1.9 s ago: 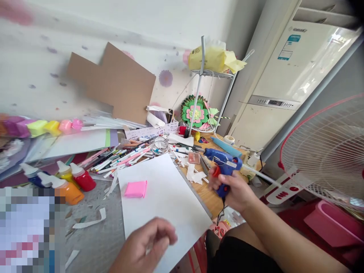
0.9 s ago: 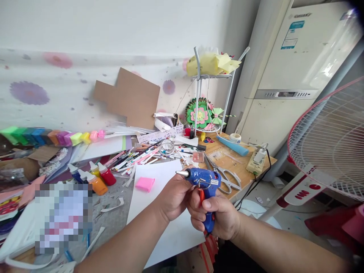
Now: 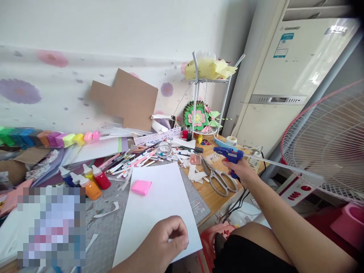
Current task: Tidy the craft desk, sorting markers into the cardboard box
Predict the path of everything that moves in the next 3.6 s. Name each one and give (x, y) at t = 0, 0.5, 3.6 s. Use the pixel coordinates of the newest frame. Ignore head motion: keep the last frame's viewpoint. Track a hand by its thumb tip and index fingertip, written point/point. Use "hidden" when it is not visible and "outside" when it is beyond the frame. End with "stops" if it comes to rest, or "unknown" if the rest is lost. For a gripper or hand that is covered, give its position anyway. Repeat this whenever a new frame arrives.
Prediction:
blue hot glue gun: (231, 155) (226, 159) (228, 163)
left hand: (190, 236)/(185, 246) (182, 249)/(179, 256) unknown
right hand: (221, 163)/(222, 162) (223, 164)/(225, 164) (230, 153)/(231, 151)

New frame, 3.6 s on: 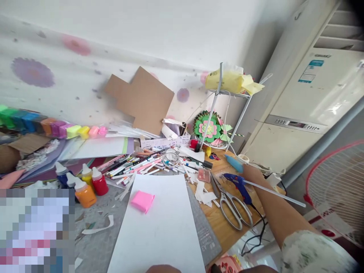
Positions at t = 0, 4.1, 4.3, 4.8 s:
light blue tube: (235, 164) (192, 127) stops
right hand: (241, 172)/(243, 170) (149, 204)/(146, 213) (171, 227)/(168, 230) (199, 240)/(193, 236)

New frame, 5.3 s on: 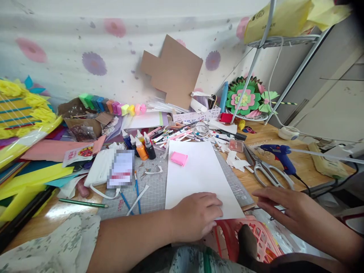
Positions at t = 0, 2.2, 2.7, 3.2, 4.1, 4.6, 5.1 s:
yellow paint bottle: (242, 124) hidden (244, 126) (158, 154) (143, 158) stops

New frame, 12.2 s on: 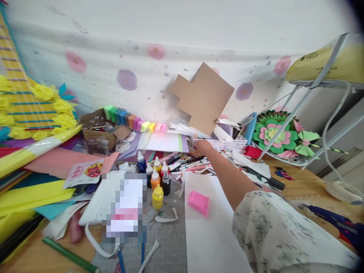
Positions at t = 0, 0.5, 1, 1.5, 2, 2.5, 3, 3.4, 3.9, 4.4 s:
right hand: (197, 148)/(196, 149) (228, 203)/(221, 195) outside outside outside outside (299, 238)/(288, 236) (290, 241)/(278, 237) outside (269, 240)/(257, 232)

